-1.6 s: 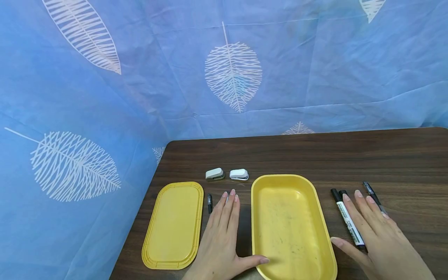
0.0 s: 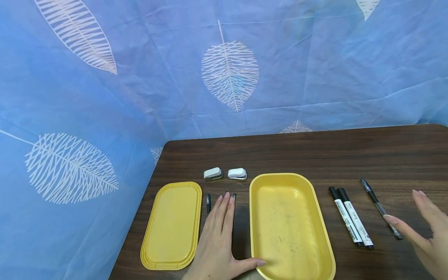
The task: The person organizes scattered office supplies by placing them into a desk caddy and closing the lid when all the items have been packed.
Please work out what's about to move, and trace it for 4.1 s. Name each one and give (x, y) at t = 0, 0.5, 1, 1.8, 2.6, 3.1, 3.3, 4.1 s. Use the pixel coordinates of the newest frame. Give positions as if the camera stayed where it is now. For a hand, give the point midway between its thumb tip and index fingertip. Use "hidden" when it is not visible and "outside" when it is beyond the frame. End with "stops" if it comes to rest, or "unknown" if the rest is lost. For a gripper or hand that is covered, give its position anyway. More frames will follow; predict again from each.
left hand: (252, 229) (255, 234) (259, 240) (263, 247) stops
right hand: (411, 203) (429, 199) (430, 202) (425, 211) (418, 213) (414, 214) (412, 216) (398, 220)

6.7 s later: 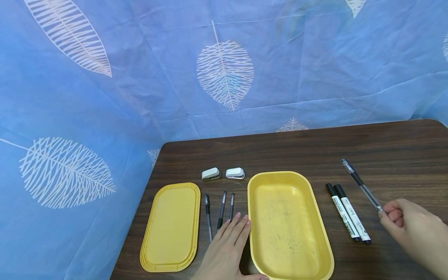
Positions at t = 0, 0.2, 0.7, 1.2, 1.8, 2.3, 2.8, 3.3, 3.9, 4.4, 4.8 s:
clear gel pen with black grip: (364, 188) (359, 186) (348, 180) (320, 177) (296, 176) (287, 181) (278, 186) (272, 197) (264, 213) (264, 221) (264, 224)
right hand: (392, 213) (387, 212) (374, 210) (342, 207) (318, 207) (307, 211) (294, 215) (285, 225) (276, 237) (273, 235) (271, 234)

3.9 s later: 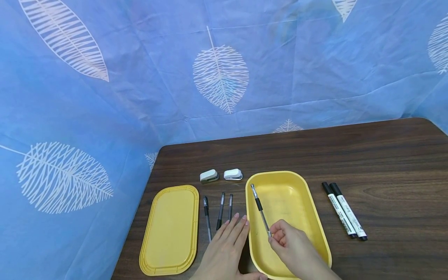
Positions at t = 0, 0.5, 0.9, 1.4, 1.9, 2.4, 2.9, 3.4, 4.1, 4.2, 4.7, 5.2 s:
clear gel pen with black grip: (262, 212) (262, 221) (262, 224) (261, 231) stops
right hand: (274, 235) (272, 234) (269, 234) (266, 237) (267, 241) (266, 240) (265, 239) (266, 232) (269, 218) (271, 214) (286, 192) (305, 172)

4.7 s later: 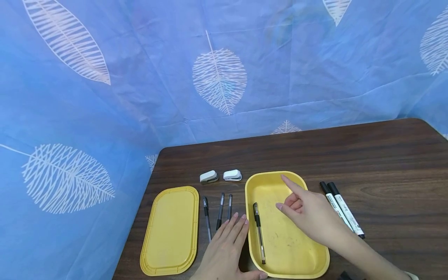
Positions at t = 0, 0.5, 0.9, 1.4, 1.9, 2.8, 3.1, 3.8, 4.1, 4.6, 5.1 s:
right hand: (284, 190) (302, 171) (321, 158) (354, 146) (366, 153) (366, 177) (362, 183) (362, 193) (359, 195) (357, 200) (355, 203)

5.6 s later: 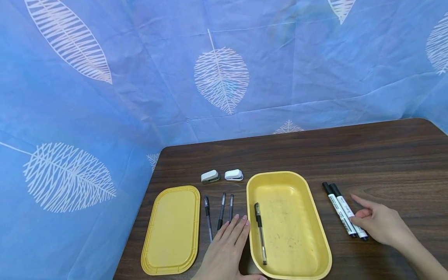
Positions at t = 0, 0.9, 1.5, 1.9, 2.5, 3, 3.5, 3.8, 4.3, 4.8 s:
white marker with black cap: (348, 211) (354, 204) (343, 195) (330, 189) (317, 191) (301, 195) (287, 208) (282, 212) (276, 217) (274, 227)
right hand: (358, 205) (361, 199) (348, 191) (336, 187) (324, 189) (308, 193) (292, 204) (286, 208) (281, 213) (279, 222)

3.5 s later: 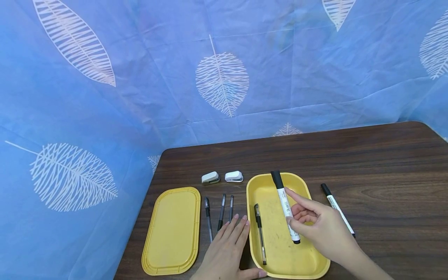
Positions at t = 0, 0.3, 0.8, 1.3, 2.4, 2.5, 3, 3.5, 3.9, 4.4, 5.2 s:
white marker with black cap: (286, 207) (281, 211) (275, 216) (273, 226) (273, 237) (272, 237) (271, 237) (268, 238) stops
right hand: (291, 204) (285, 208) (280, 213) (278, 222) (277, 233) (276, 233) (275, 233) (273, 233) (273, 234) (273, 233) (274, 210)

